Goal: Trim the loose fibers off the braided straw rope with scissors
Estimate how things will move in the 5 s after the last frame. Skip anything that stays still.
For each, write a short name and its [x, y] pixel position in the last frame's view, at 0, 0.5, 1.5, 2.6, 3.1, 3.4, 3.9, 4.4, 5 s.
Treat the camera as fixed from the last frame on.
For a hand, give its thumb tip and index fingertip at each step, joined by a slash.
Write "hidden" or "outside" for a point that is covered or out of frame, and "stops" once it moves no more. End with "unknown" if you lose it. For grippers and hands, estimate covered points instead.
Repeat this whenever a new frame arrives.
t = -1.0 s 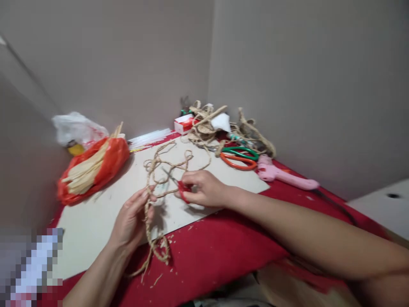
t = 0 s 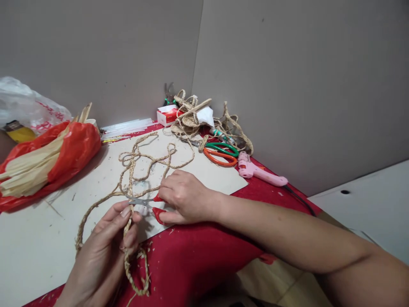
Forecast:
left hand: [133, 213]/[128, 210] [124, 215]/[122, 201] [132, 209]/[128, 197] [138, 208]/[130, 198] [137, 210]/[130, 201] [137, 210]/[130, 201] [130, 207]/[123, 199] [132, 210]/[129, 203] [135, 213]/[131, 204]
right hand: [158, 214]/[165, 200] [160, 207]/[166, 198] [157, 208]/[164, 195] [162, 212]/[167, 199] [163, 213]/[167, 200] [163, 211]/[168, 199] [162, 209]/[172, 205] stops

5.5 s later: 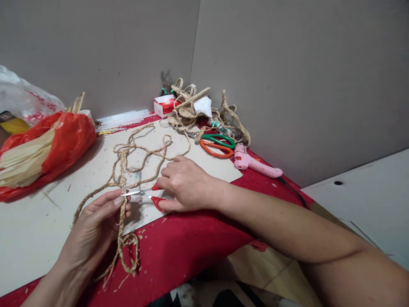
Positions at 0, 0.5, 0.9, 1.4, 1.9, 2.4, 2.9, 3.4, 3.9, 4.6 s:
small red-handled scissors: [145, 195] [146, 192] [145, 196] [145, 191] [147, 175] [163, 161] [191, 130] [193, 130] [174, 134] [145, 190]
braided straw rope: [123, 192] [124, 191] [125, 193] [123, 189] [128, 191] [151, 187] [156, 172] [150, 183] [142, 171] [127, 182]
left hand: [124, 201]/[123, 192] [125, 200]/[122, 192] [130, 200]/[125, 195] [124, 199]/[120, 193] [128, 202]/[127, 192] [146, 212]/[145, 200] [139, 203]/[128, 191] [139, 207]/[133, 204] [130, 199]/[127, 185] [124, 197]/[120, 189]
right hand: [158, 202]/[164, 188] [158, 201]/[167, 194] [157, 203]/[166, 193] [157, 200]/[166, 190] [147, 194]/[159, 192] [155, 173]/[150, 183] [181, 134]/[171, 147] [187, 143]/[175, 151] [161, 138]/[172, 145] [156, 202]/[165, 191]

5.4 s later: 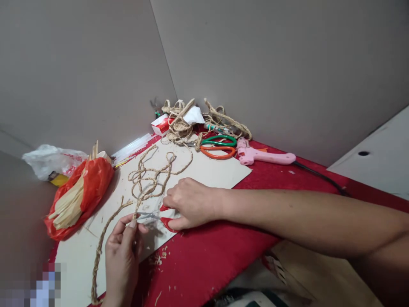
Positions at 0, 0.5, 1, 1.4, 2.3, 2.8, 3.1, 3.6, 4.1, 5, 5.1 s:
small red-handled scissors: [155, 216] [158, 216] [156, 217] [159, 218] [159, 213] [158, 210] [159, 213] [162, 211] [156, 201] [165, 165] [160, 175]
braided straw rope: [137, 207] [144, 210] [141, 209] [143, 210] [138, 210] [138, 209] [139, 209] [142, 210] [145, 210] [145, 197] [140, 199]
left hand: [137, 219]/[136, 218] [142, 221]/[142, 220] [139, 220]/[139, 219] [142, 221]/[142, 222] [139, 221]/[138, 214] [139, 221]/[135, 212] [141, 221]/[137, 213] [142, 225]/[138, 216] [142, 223]/[142, 222] [149, 216]/[150, 208] [145, 216]/[146, 206]
right hand: [169, 224]/[174, 209] [169, 221]/[176, 213] [169, 225]/[175, 212] [169, 225]/[177, 217] [172, 219]/[182, 213] [169, 216]/[178, 212] [171, 220]/[181, 210] [175, 218]/[183, 211] [151, 218]/[162, 224] [156, 179]/[167, 183] [160, 190]/[174, 192]

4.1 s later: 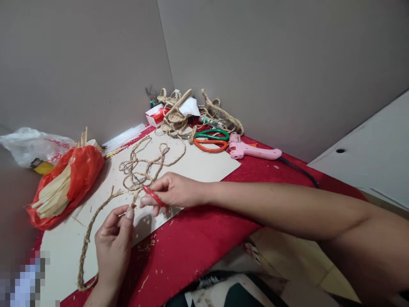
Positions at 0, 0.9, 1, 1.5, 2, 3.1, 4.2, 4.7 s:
small red-handled scissors: [146, 189] [156, 154] [151, 164] [150, 197] [149, 199] [151, 203] [153, 204] [152, 206]
braided straw rope: [134, 199] [135, 186] [130, 187] [128, 194] [129, 190] [136, 195] stops
left hand: [131, 211]/[131, 210] [138, 205]/[140, 196] [134, 205]/[135, 195] [130, 206]/[128, 200] [133, 205]/[131, 204] [133, 207]/[133, 208] [131, 206]/[132, 207] [135, 206]/[134, 210]
right hand: [140, 206]/[151, 212] [147, 168]/[158, 173] [150, 179]/[165, 181] [161, 203]/[168, 195] [158, 207]/[166, 196] [163, 206]/[170, 201] [165, 207]/[170, 202] [163, 212]/[169, 203]

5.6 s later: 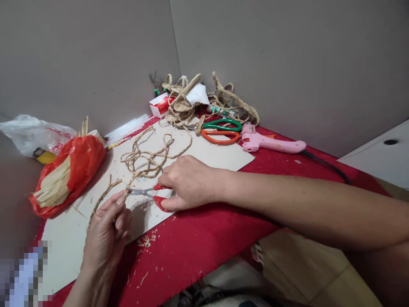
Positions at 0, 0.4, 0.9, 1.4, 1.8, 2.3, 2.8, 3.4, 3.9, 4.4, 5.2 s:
small red-handled scissors: [150, 194] [150, 194] [148, 192] [148, 193] [150, 177] [148, 191] [146, 177] [147, 156] [151, 152] [154, 152] [148, 186]
braided straw rope: [128, 188] [132, 186] [128, 185] [130, 187] [128, 186] [129, 186] [142, 196] [148, 191] [152, 190] [154, 191] [123, 183]
left hand: [126, 197]/[126, 195] [131, 198]/[129, 195] [127, 196]/[125, 196] [127, 201]/[129, 198] [127, 199]/[134, 194] [128, 199]/[129, 190] [138, 207]/[140, 199] [136, 215]/[137, 212] [144, 215]/[149, 216] [147, 213]/[153, 209] [124, 199]/[124, 192]
right hand: [162, 201]/[170, 189] [162, 201]/[172, 193] [160, 199]/[170, 189] [159, 199]/[168, 194] [156, 185]/[167, 185] [159, 197]/[169, 191] [141, 192]/[147, 192] [154, 170]/[171, 168] [148, 169]/[169, 170] [155, 164]/[167, 168] [156, 198]/[167, 184]

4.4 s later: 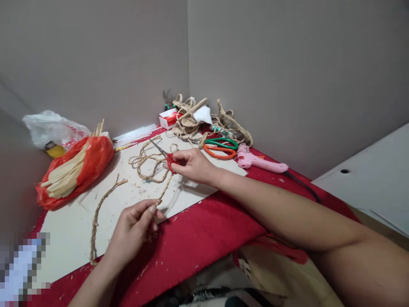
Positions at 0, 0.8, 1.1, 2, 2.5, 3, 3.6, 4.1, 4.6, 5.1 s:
small red-handled scissors: [167, 156] [157, 186] [157, 185] [159, 184] [160, 180] [155, 191] [157, 186] [162, 170] [160, 151] [202, 93]
braided straw rope: [164, 189] [138, 179] [140, 180] [136, 180] [140, 181] [139, 179] [140, 181] [143, 182] [149, 185] [140, 165]
left hand: [157, 207]/[161, 206] [139, 193]/[137, 188] [140, 194]/[137, 187] [139, 194]/[134, 186] [142, 195]/[139, 182] [140, 194]/[138, 182] [141, 194]/[139, 185] [142, 194]/[142, 186] [146, 197]/[147, 193] [121, 207]/[118, 199]
right hand: [167, 166]/[177, 172] [165, 196]/[173, 186] [165, 195]/[173, 185] [165, 191]/[174, 188] [166, 186]/[175, 187] [164, 197]/[172, 189] [165, 194]/[174, 187] [159, 179]/[168, 188] [148, 156]/[150, 169] [188, 87]/[193, 110]

